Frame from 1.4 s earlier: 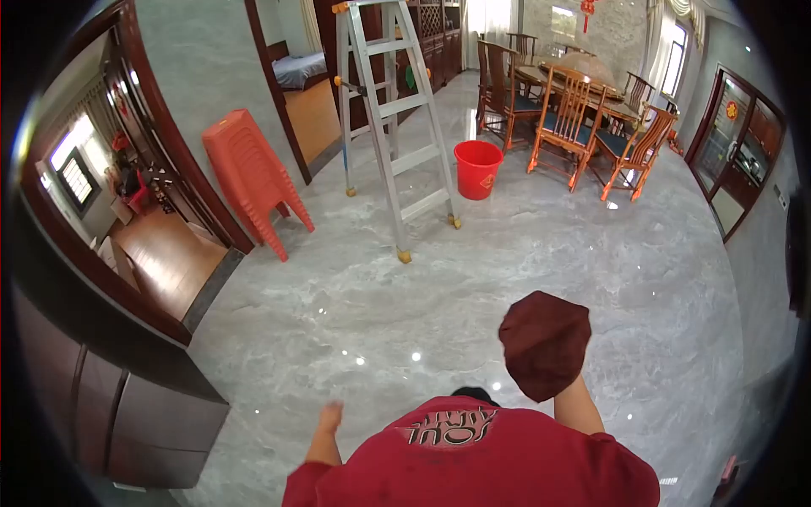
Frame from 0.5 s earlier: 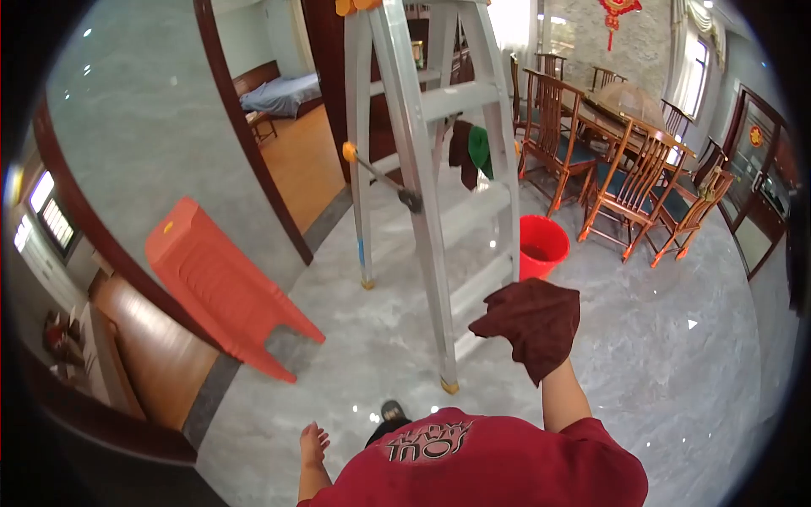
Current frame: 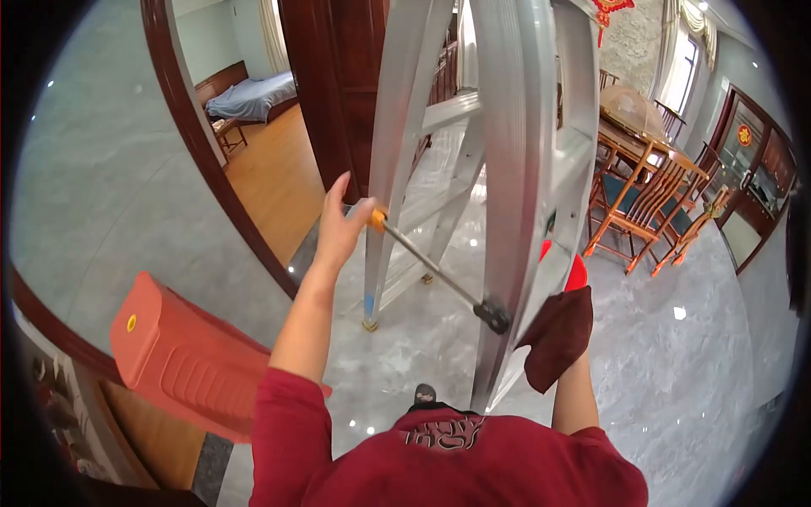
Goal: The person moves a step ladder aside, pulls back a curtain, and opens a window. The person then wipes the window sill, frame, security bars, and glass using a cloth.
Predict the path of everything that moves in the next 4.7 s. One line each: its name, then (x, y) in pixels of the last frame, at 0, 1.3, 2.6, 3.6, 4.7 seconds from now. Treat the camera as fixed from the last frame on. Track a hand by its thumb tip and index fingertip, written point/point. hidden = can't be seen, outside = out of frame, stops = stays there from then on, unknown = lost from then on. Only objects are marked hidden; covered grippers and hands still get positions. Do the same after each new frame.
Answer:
aluminium step ladder: (475, 190) (539, 122) (516, 83) (487, 54) (482, 39)
dark red cleaning cloth: (559, 336) (596, 315) (572, 196) (514, 130) (507, 123)
left hand: (370, 203)/(345, 176) (493, 92)/(480, 70) (484, 23)/(473, 24) (428, 18)/(430, 15) outside
right hand: (580, 289)/(557, 287) (615, 263)/(597, 248) (587, 173)/(582, 166) (511, 120)/(511, 122) (495, 121)/(499, 120)

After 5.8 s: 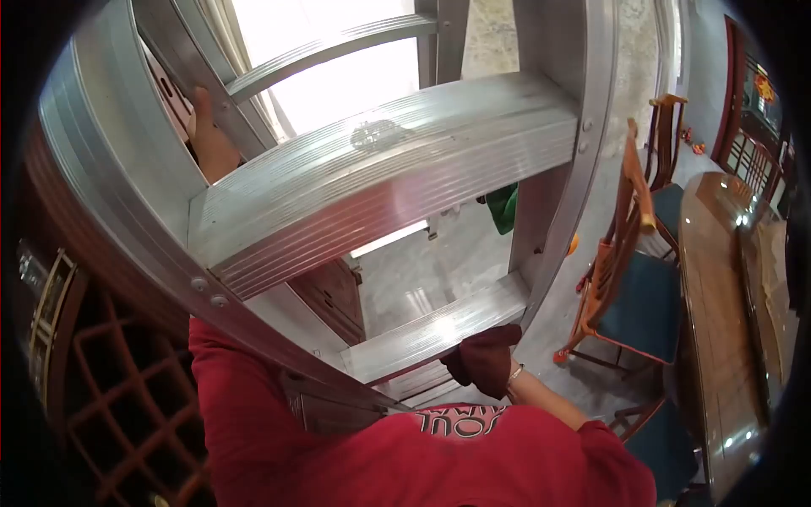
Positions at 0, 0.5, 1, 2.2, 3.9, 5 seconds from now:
aluminium step ladder: (361, 215) (342, 178) (354, 181) (313, 189) stops
dark red cleaning cloth: (483, 360) (446, 332) (431, 332) outside (542, 255) (507, 231)
left hand: (189, 93)/(219, 94) (249, 151)/(262, 152) (306, 250)/(314, 252) (415, 318)/(417, 319) (448, 311)/(449, 316) (394, 194)/(375, 203)
right hand: (459, 349)/(455, 352) (419, 327)/(423, 336) (410, 325)/(411, 337) (521, 496)/(519, 495) (533, 241)/(539, 247) (510, 229)/(510, 230)

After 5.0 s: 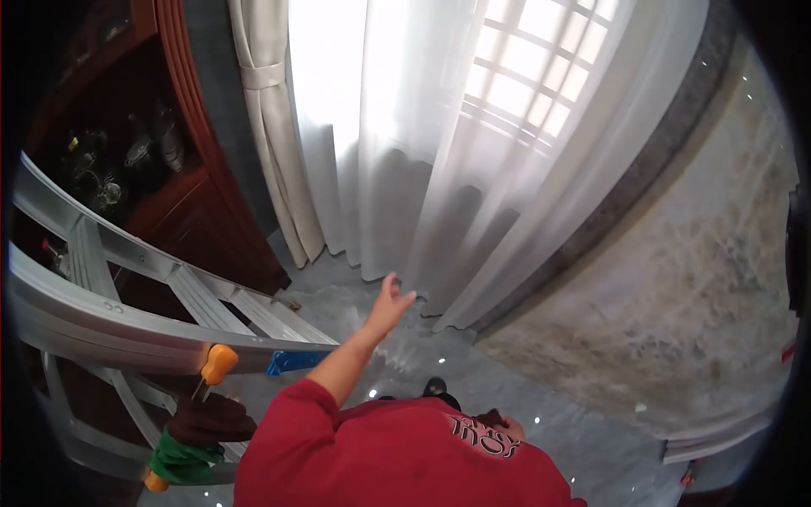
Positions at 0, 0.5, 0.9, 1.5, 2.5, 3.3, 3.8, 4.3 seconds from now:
dark red cleaning cloth: (490, 420) (494, 362) hidden hidden hidden (545, 266) (554, 255) (468, 183)
white sheer curtain: (450, 152) (450, 152) (450, 152) (460, 132) (474, 116) (261, 103) (233, 105) (220, 99)
left hand: (411, 295)/(390, 275) (355, 191)/(320, 182) (303, 153)/(270, 154) (367, 181)/(376, 178) (593, 216)/(599, 213) (335, 43)/(312, 38) (280, 43)/(263, 35) (321, 81)/(324, 78)
right hand: (492, 423)/(495, 419) (501, 368)/(503, 362) unknown

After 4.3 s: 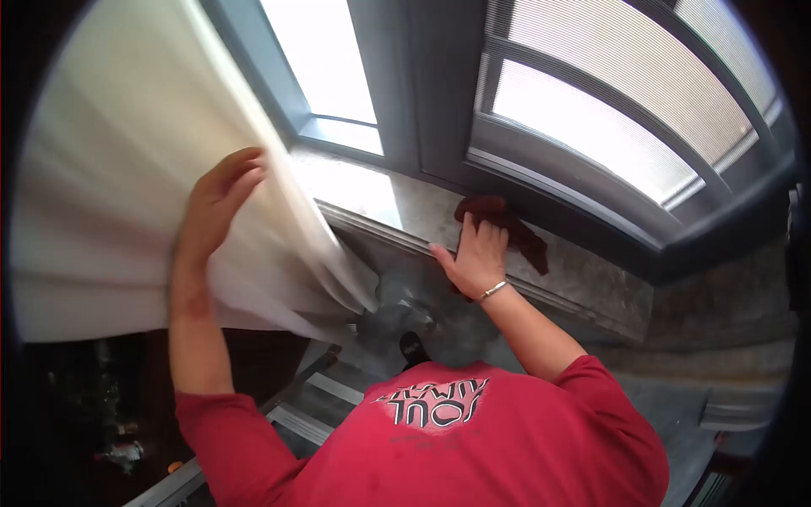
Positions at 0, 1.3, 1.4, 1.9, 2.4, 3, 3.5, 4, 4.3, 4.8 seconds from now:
dark red cleaning cloth: (497, 228) (332, 162) (331, 160) (319, 166) (337, 117) (362, 113) (348, 136) (336, 135) (369, 140) (329, 178)
white sheer curtain: (158, 203) (116, 239) (121, 232) (111, 221) (120, 214) (128, 216) (120, 221) (118, 220) (127, 230) (129, 237)
left hand: (247, 174)/(252, 157) (207, 196)/(196, 172) (207, 194)/(195, 170) (190, 192)/(182, 165) (199, 184)/(192, 156) (203, 193)/(195, 165) (202, 201)/(196, 170) (202, 205)/(195, 174) stops
right hand: (436, 247)/(469, 214) (318, 205)/(314, 147) (306, 196)/(313, 147) (296, 185)/(294, 171) (314, 144)/(328, 116) (352, 133)/(351, 116) (353, 150)/(353, 139) (317, 157)/(321, 137) (358, 168)/(363, 146) (327, 183)/(333, 166)

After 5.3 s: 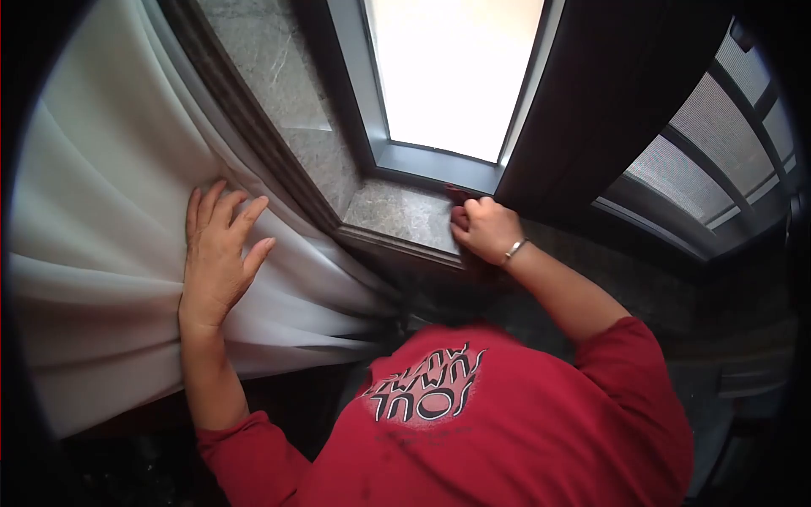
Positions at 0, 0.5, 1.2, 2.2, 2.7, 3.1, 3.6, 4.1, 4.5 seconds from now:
dark red cleaning cloth: (465, 218) (393, 171) (423, 238) (401, 209) (410, 183) (449, 232) (601, 260) (651, 243) (669, 255)
white sheer curtain: (146, 260) (134, 245) (143, 260) (142, 259) (166, 253) (188, 275) (238, 251) (239, 209) (251, 196)
left hand: (264, 240)/(261, 199) (269, 241)/(265, 199) (268, 241)/(267, 199) (271, 246)/(271, 202) (268, 247)/(270, 205) (275, 250)/(279, 203) (341, 260)/(353, 216) (389, 241)/(396, 202) (396, 233)/(403, 197)
right hand: (453, 224)/(470, 217) (377, 181)/(392, 159) (387, 221)/(415, 208) (403, 221)/(397, 205) (394, 191)/(394, 165) (441, 251)/(440, 227) (596, 275)/(604, 251) (645, 254)/(649, 240) (661, 261)/(677, 246)

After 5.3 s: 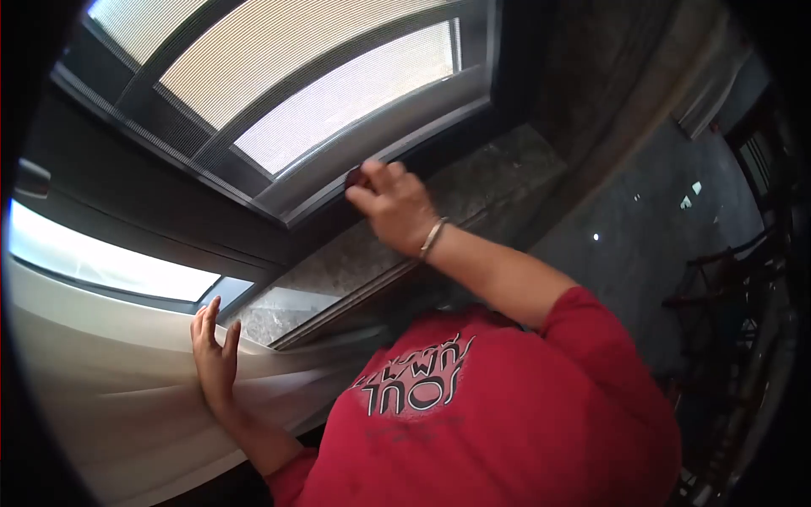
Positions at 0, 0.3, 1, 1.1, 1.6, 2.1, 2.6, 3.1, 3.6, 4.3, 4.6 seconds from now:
dark red cleaning cloth: (361, 181) (509, 120) (503, 155) (532, 158) (469, 226) (531, 192) (352, 294) (286, 326) (316, 278) (483, 178) (490, 172)
white sheer curtain: (152, 380) (152, 396) (176, 401) (177, 404) (194, 403) (165, 440) (187, 485) (183, 486) (94, 441) (158, 440) (250, 460)
left hand: (232, 326)/(218, 298) (231, 338)/(215, 311) (219, 345)/(197, 322) (217, 349)/(196, 326) (195, 349)/(177, 328) (204, 369)/(180, 347) (220, 413)/(186, 394) (241, 426)/(201, 407) (252, 378)/(218, 371) (385, 297)/(338, 282) (435, 290)/(390, 271)
right hand: (386, 186)/(374, 181) (504, 132)/(499, 106) (494, 176)/(491, 161) (528, 174)/(526, 156) (456, 245)/(462, 232) (518, 200)/(526, 180) (371, 311)/(348, 316) (282, 359)/(277, 354) (309, 316)/(305, 315) (497, 190)/(489, 195) (504, 186)/(496, 190)

